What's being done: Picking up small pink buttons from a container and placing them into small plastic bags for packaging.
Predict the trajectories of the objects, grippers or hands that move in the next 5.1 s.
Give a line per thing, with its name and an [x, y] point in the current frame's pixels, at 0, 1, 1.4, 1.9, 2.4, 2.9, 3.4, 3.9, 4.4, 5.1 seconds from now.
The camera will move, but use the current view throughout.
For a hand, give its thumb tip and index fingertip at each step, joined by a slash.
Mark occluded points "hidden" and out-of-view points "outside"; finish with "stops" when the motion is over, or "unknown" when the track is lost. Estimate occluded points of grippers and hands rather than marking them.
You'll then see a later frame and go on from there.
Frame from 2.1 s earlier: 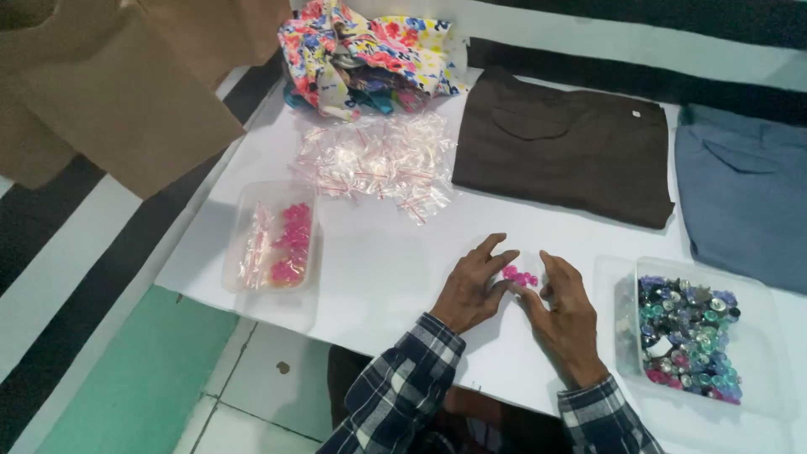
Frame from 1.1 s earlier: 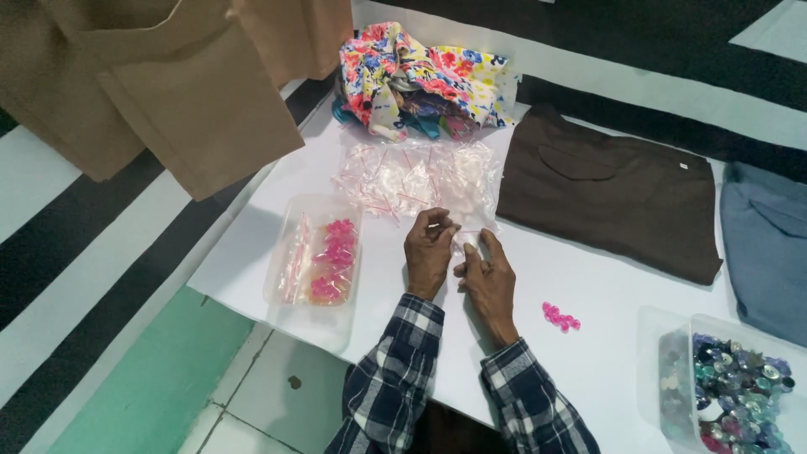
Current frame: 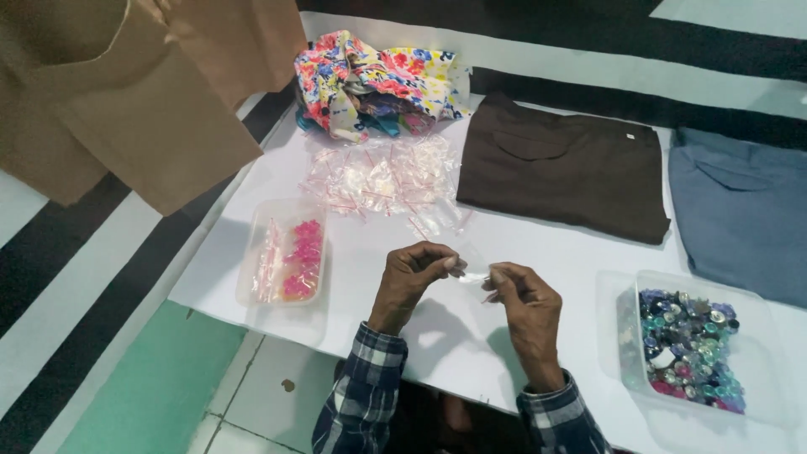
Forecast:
small clear zip bag: [473, 279] [537, 306] [554, 308] [560, 315] [549, 302] [556, 321] [569, 334] [595, 390] [597, 401] [554, 392]
left hand: [460, 261]/[460, 254] [519, 295]/[515, 288] [560, 335]/[555, 317] [549, 324]/[554, 312] [549, 327]/[554, 311] [549, 329]/[552, 323] [567, 338]/[568, 322] [580, 409]/[588, 398] [577, 411]/[574, 397] [562, 414]/[535, 394]
right hand: [494, 274]/[491, 265] [562, 316]/[559, 309] [567, 321]/[562, 313] [562, 323]/[566, 312] [562, 343]/[554, 317] [568, 331]/[572, 317] [586, 364]/[576, 342] [604, 383]/[590, 368] [611, 389]/[598, 374] [565, 413]/[550, 387]

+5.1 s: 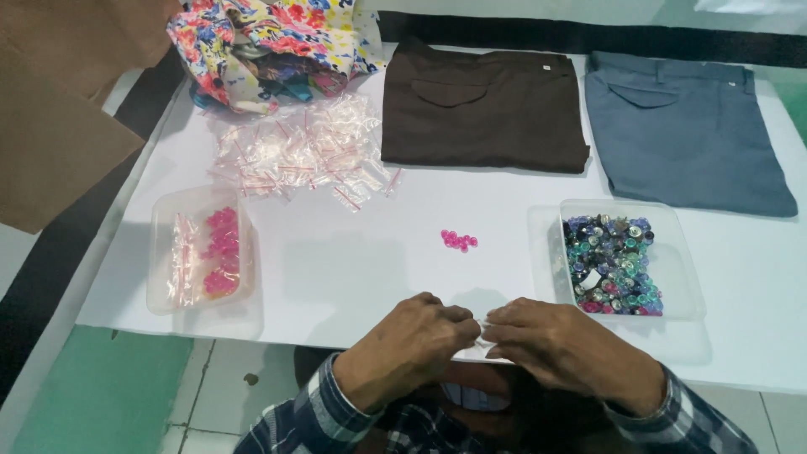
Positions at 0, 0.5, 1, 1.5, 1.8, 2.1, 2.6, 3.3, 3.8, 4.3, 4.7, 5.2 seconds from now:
small clear zip bag: [482, 342] [421, 287] [445, 258] [452, 250] [446, 256] [414, 251] [422, 256] [407, 253] [415, 260] [412, 260] [390, 256] [402, 265]
bunch of small pink buttons: [459, 241] [454, 241] [446, 242] [446, 242] [446, 242] [446, 242] [446, 242] [445, 240] [414, 266] [412, 262] [388, 263] [404, 267]
left hand: [488, 362]/[463, 348] [408, 297]/[418, 286] [434, 265]/[435, 263] [446, 256]/[451, 245] [444, 258]/[448, 245] [413, 245]/[417, 231] [423, 249]/[427, 239] [408, 246]/[408, 235] [419, 251]/[423, 239] [411, 249]/[414, 237] [387, 250]/[390, 239] [408, 250]/[409, 240]
right hand: [494, 359]/[479, 337] [477, 246]/[467, 234] [481, 243]/[482, 230] [466, 247]/[461, 232] [464, 250]/[458, 236] [464, 248]/[464, 228] [473, 240]/[474, 228] [450, 249]/[449, 226] [467, 242]/[465, 231] [447, 236]/[441, 220] [423, 259]/[421, 249] [433, 238]/[425, 228]

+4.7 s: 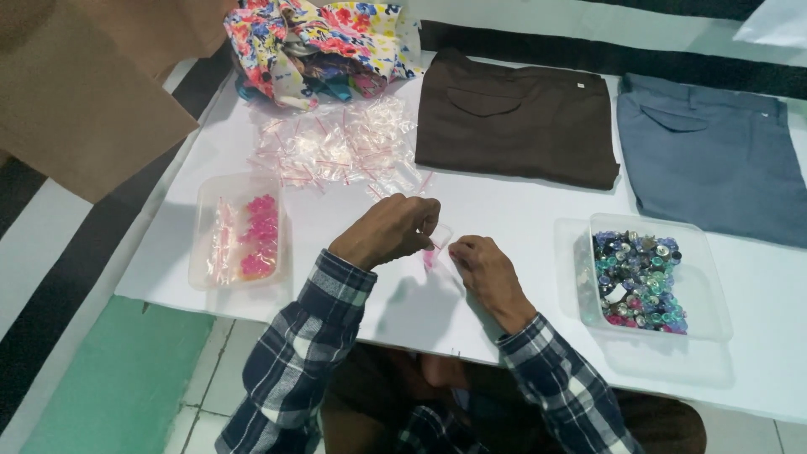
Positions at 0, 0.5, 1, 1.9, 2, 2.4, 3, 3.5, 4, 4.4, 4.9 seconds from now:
small clear zip bag: [435, 248] [446, 258] [467, 258] [480, 264] [471, 267] [341, 255] [244, 220] [248, 225] [254, 217] [249, 225] [249, 225]
bunch of small pink buttons: [429, 257] [444, 262] [468, 262] [481, 273] [470, 274] [351, 264] [247, 223] [248, 225] [260, 219] [261, 229] [261, 229]
left hand: [425, 246]/[428, 235] [444, 248]/[446, 238] [466, 252]/[459, 232] [478, 257]/[476, 250] [468, 261]/[470, 257] [309, 243]/[310, 245] [209, 188]/[211, 195] [231, 225]/[226, 202] [241, 213]/[235, 187] [459, 236]/[465, 221] [606, 294]/[603, 285]
right hand: [453, 260]/[451, 250] [472, 238]/[464, 227] [475, 250]/[482, 217] [487, 252]/[481, 246] [481, 255]/[475, 250] [361, 248]/[362, 233] [245, 212]/[238, 202] [255, 219]/[238, 198] [268, 205]/[263, 183] [544, 255]/[542, 242] [655, 303]/[647, 296]

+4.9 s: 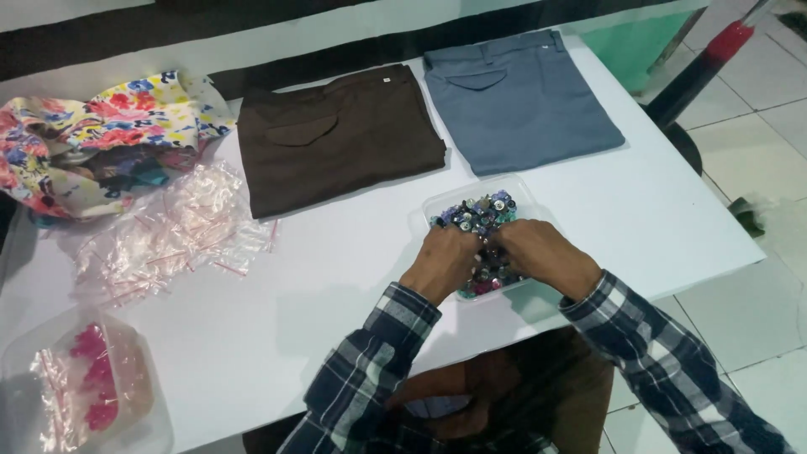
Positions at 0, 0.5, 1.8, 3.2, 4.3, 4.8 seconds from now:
left hand: [471, 265]/[466, 258] [457, 254]/[468, 243] [460, 226]/[471, 222] [339, 264]/[335, 258] [439, 258]/[437, 247] [472, 254]/[481, 246]
right hand: [508, 256]/[501, 251] [503, 248]/[502, 243] [513, 237]/[508, 235] [352, 271]/[352, 263] [510, 248]/[496, 240] [508, 226]/[492, 221]

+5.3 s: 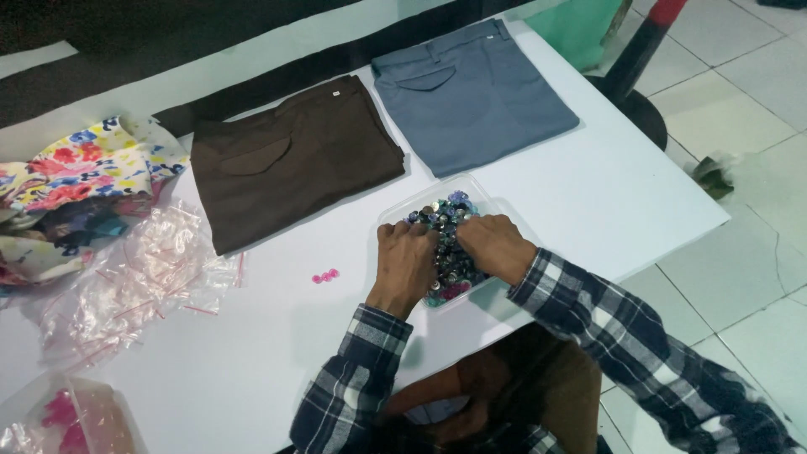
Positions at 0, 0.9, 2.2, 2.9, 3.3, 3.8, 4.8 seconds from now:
left hand: [423, 250]/[434, 245] [425, 252]/[435, 243] [420, 245]/[434, 223] [451, 244]/[450, 220] [423, 270]/[424, 249] [351, 369]/[341, 359] [323, 297]/[298, 286]
right hand: [474, 241]/[470, 240] [485, 248]/[483, 249] [471, 230]/[450, 229] [452, 229]/[445, 220] [420, 260]/[412, 249] [360, 360]/[353, 352] [333, 290]/[334, 271]

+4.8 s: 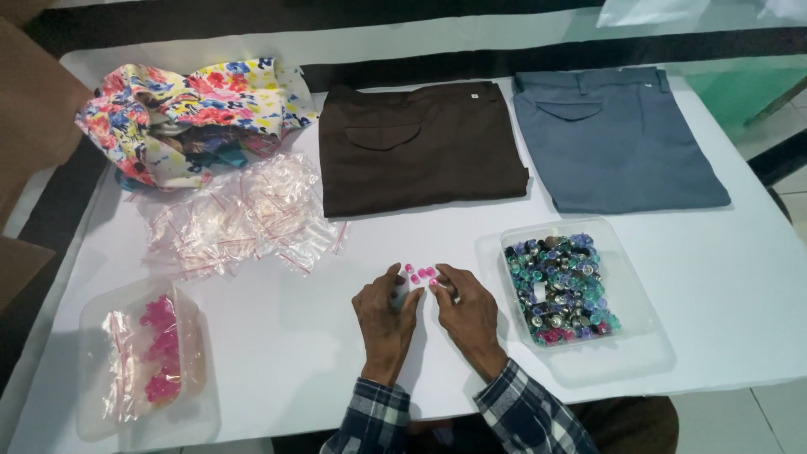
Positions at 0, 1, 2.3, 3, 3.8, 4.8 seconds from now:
left hand: [422, 289]/[400, 270] [426, 284]/[421, 272] [424, 291]/[420, 277] [425, 291]/[420, 276] [422, 302]/[417, 284] [531, 291]/[568, 277]
right hand: [433, 286]/[438, 266] [434, 280]/[437, 263] [428, 292]/[435, 273] [434, 287]/[438, 270] [440, 332]/[442, 296] [584, 312]/[576, 296]

